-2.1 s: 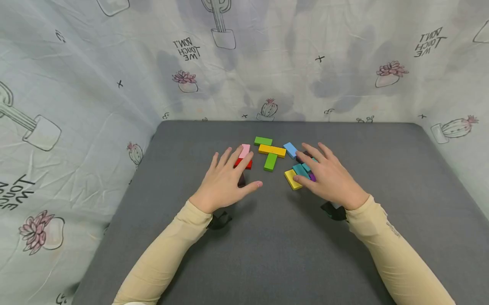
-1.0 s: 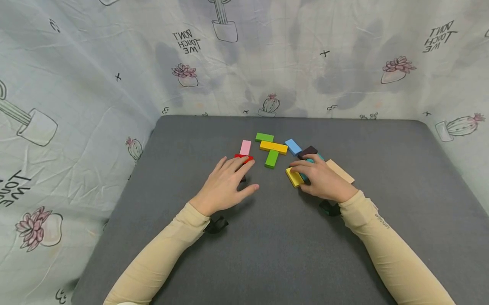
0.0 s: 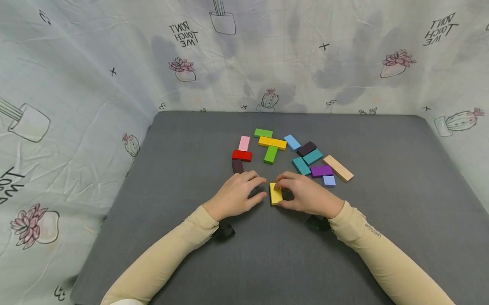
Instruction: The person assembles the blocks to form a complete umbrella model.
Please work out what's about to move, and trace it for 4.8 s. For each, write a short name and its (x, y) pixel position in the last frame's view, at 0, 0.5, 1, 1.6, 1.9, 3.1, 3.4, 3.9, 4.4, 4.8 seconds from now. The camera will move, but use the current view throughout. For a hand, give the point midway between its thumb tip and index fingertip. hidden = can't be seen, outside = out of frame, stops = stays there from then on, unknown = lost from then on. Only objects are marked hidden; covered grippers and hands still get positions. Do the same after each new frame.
short light yellow block: (276, 193) (271, 203) (270, 205) (270, 206) (270, 206) (270, 204) (271, 201) (271, 198) stops
green block: (270, 154) (270, 154) (270, 154) (270, 154) (270, 154) (270, 154) (271, 154) (273, 155) (274, 165) (274, 167)
left hand: (264, 191) (267, 197) (267, 201) (267, 201) (267, 202) (268, 199) (268, 197) (268, 194) stops
right hand: (275, 199) (269, 208) (277, 194) (288, 166) (280, 157) (269, 156) (270, 157) (272, 157) (273, 166) (272, 170)

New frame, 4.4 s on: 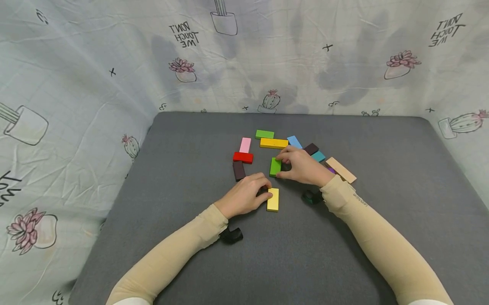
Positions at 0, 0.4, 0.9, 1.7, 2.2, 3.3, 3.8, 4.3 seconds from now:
green block: (276, 167) (275, 169) (275, 173) (274, 176) stops
right hand: (275, 169) (274, 172) (274, 176) (273, 178) (274, 179) (288, 130) (266, 126) (262, 133)

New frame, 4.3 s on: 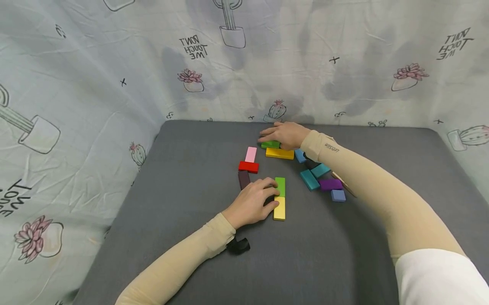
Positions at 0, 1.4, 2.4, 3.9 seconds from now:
green block: (270, 144) (276, 153) (281, 168) (282, 169)
left hand: (278, 201) (278, 201) (278, 201) (279, 181)
right hand: (268, 142) (272, 154) (277, 170) (279, 168)

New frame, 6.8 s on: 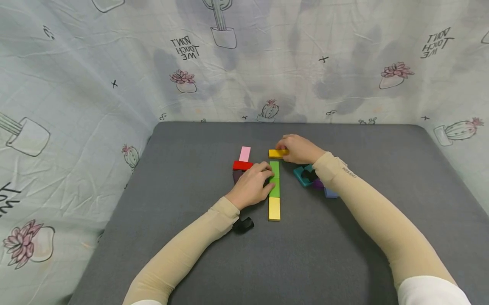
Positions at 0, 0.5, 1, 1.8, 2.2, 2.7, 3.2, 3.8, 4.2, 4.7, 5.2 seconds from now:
left hand: (273, 182) (273, 182) (273, 182) (273, 182) (273, 182) (274, 171) (275, 165) stops
right hand: (278, 154) (285, 155) (284, 157) (284, 160) (284, 160) (284, 160) (284, 160) (294, 150) (315, 148) (335, 167) (341, 181)

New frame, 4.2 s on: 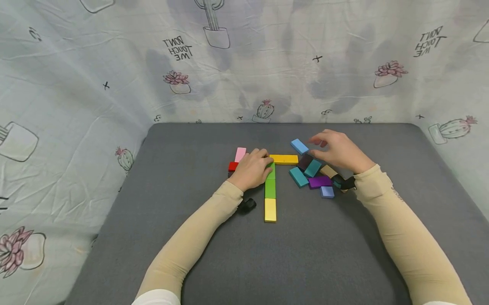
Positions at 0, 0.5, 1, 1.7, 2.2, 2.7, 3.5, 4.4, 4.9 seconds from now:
long beige block: (332, 175) (332, 175) (335, 178) (300, 146) (262, 140) (254, 147) (249, 150) (244, 154) (244, 154)
pink block: (240, 154) (240, 154) (240, 154) (240, 154) (240, 154) (240, 154) (236, 161) (234, 167) (234, 167)
red block: (233, 166) (233, 166) (233, 166) (233, 166) (233, 166) (233, 166) (228, 173) (224, 178) (224, 178)
right hand: (310, 148) (330, 167) (337, 180) (304, 148) (263, 142) (256, 147) (256, 151) (260, 155) (260, 156)

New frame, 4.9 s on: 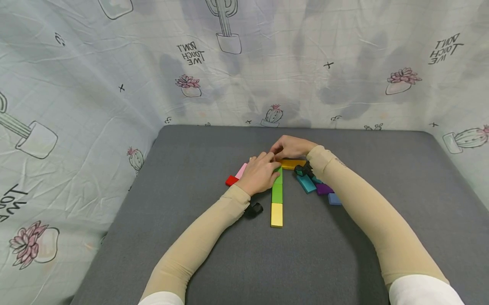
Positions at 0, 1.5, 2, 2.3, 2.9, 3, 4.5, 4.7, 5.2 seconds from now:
light blue rectangular block: (307, 151) (307, 151) (307, 151) (307, 151) (307, 151) (307, 151) (306, 151) (308, 152) (313, 159)
right hand: (269, 159) (288, 151) (309, 147) (316, 147) (313, 150) (313, 150) (302, 152) (304, 154) (309, 159)

